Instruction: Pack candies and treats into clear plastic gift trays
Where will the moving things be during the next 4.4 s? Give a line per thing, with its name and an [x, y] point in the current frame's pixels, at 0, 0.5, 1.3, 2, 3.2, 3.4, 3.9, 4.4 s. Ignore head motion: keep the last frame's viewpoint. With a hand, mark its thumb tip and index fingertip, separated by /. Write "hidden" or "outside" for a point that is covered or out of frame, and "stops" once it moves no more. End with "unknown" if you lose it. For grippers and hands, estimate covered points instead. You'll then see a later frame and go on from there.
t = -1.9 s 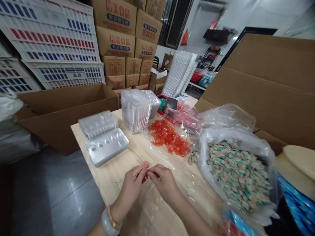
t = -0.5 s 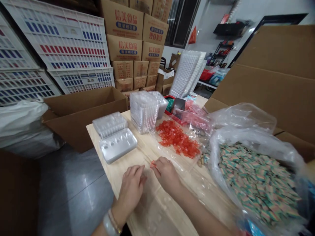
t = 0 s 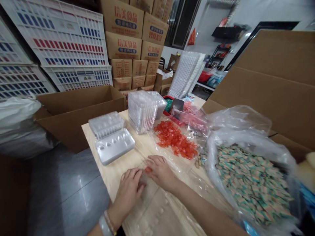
red wrapped candy: hidden hidden [174, 164] [141, 174] [154, 186] [154, 188] [148, 183] [141, 165]
left hand: [142, 181]/[145, 170] [160, 154]/[163, 149] [179, 159]/[178, 162] [134, 180]/[141, 173] [153, 183]/[151, 187] [153, 188]/[151, 192] [145, 181]/[147, 187] [131, 175]/[135, 172]
right hand: [150, 171]/[146, 163] [174, 146]/[171, 143] [178, 162]/[176, 159] [142, 174]/[141, 172] [155, 189]/[155, 192] [155, 191]/[155, 195] [149, 185]/[145, 184] [140, 167]/[140, 167]

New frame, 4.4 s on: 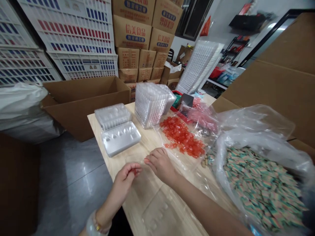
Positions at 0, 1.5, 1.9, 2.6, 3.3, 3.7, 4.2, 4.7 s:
red wrapped candy: [135, 171] [141, 167] stops
red wrapped candy: hidden hidden [178, 149] [178, 157] [156, 176] [151, 179] [136, 175] [133, 169]
red wrapped candy: hidden hidden hidden hidden hidden hidden [121, 194] [118, 181]
left hand: [137, 170]/[141, 167] [134, 171]/[139, 163] [171, 144]/[171, 146] [176, 154]/[175, 148] [159, 176]/[161, 176] [155, 184]/[150, 188] [128, 175]/[131, 176] [121, 179]/[123, 172]
right hand: [146, 162]/[146, 162] [158, 155]/[155, 148] [178, 152]/[173, 146] [182, 156]/[183, 154] [159, 177]/[160, 181] [151, 178]/[155, 182] [131, 180]/[129, 176] [132, 172]/[131, 166]

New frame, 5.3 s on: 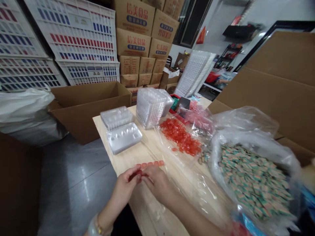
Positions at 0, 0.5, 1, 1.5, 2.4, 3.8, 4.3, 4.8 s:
red wrapped candy: [139, 174] [175, 205] [187, 198] [184, 191] [180, 183] stops
left hand: [141, 175]/[141, 167] [175, 207]/[179, 203] [182, 204]/[183, 203] [168, 205]/[176, 201] [189, 153]/[191, 151] [191, 158]/[193, 151] [196, 156]/[197, 159] [193, 160]/[194, 169]
right hand: [145, 175]/[142, 175] [178, 205]/[178, 210] [188, 200]/[185, 200] [181, 192]/[176, 189] [193, 151]/[191, 149] [201, 156]/[199, 155] [194, 159]/[191, 160] [198, 159]/[195, 160]

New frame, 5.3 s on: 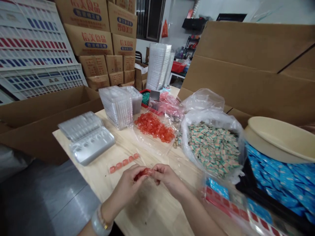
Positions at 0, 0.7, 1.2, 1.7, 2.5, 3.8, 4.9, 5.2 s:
red wrapped candy: hidden hidden hidden hidden [151, 196] [153, 204] [144, 183] [147, 181]
left hand: [148, 175]/[151, 173] [147, 184]/[151, 181] [144, 183]/[149, 183] [145, 186]/[152, 186] [155, 190]/[156, 191] [150, 197]/[146, 211] [134, 200]/[139, 191] [137, 200]/[142, 183]
right hand: [150, 170]/[153, 175] [155, 183]/[151, 179] [150, 177]/[152, 182] [152, 178]/[152, 186] [153, 192]/[154, 196] [152, 200]/[157, 207] [146, 183]/[145, 184] [144, 193]/[138, 194]

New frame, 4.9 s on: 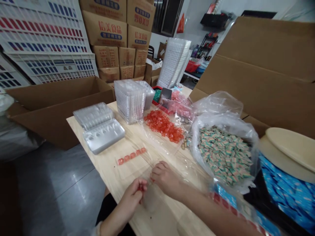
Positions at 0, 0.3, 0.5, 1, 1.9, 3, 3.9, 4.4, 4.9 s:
red wrapped candy: [141, 187] [147, 189] [150, 192] [158, 200] [150, 195] hidden [151, 179] stops
red wrapped candy: hidden hidden hidden hidden hidden hidden [177, 140] [171, 146] [151, 172]
left hand: [143, 193]/[148, 185] [147, 193]/[152, 178] [151, 195]/[156, 180] [165, 206]/[157, 206] [151, 188]/[151, 200] [144, 192]/[147, 182] [166, 133]/[170, 134] [170, 143]/[173, 141] [156, 173]/[156, 166]
right hand: [154, 179]/[153, 179] [154, 188]/[149, 188] [153, 193]/[152, 194] [159, 194]/[162, 198] [152, 200]/[148, 199] [153, 185]/[150, 172] [179, 141]/[176, 139] [175, 143]/[175, 147] [157, 175]/[154, 171]

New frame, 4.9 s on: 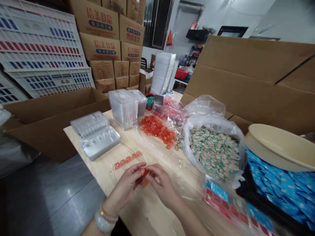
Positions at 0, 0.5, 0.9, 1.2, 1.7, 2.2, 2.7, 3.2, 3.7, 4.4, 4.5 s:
red wrapped candy: [144, 172] [140, 190] [141, 189] stops
red wrapped candy: hidden [125, 196] [162, 185] [185, 161] [181, 161] [178, 161] stops
handful of red wrapped candies: hidden hidden hidden hidden hidden [170, 142] [166, 141] [167, 147] [171, 169] [179, 181] [179, 183]
left hand: [148, 172]/[149, 166] [130, 188]/[131, 187] [164, 180]/[162, 186] [180, 180]/[184, 171] [178, 186]/[182, 179] [167, 143]/[167, 143] [165, 140]/[167, 139] [166, 146]/[168, 148] [171, 168]/[172, 165] [177, 183]/[182, 188] [176, 181]/[178, 184]
right hand: [149, 174]/[146, 171] [140, 191]/[140, 191] [163, 186]/[160, 182] [185, 163]/[182, 161] [180, 162]/[175, 161] [174, 143]/[169, 142] [168, 141]/[168, 142] [168, 146]/[166, 147] [176, 167]/[173, 171] [181, 184]/[179, 188] [183, 185]/[182, 188]

